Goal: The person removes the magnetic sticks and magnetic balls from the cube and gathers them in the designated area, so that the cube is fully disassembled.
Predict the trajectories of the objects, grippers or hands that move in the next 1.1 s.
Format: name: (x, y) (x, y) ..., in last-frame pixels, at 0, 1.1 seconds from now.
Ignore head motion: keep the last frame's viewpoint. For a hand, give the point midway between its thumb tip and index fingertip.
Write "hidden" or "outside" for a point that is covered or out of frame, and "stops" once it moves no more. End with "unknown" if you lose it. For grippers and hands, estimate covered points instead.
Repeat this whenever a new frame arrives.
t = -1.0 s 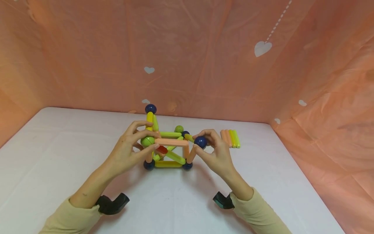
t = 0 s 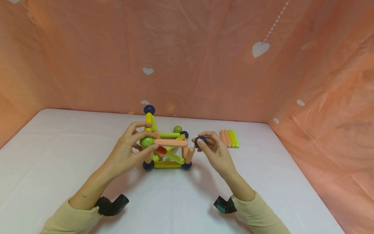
dark blue magnetic ball: (200, 142) (196, 123)
right hand: (196, 139) (193, 122)

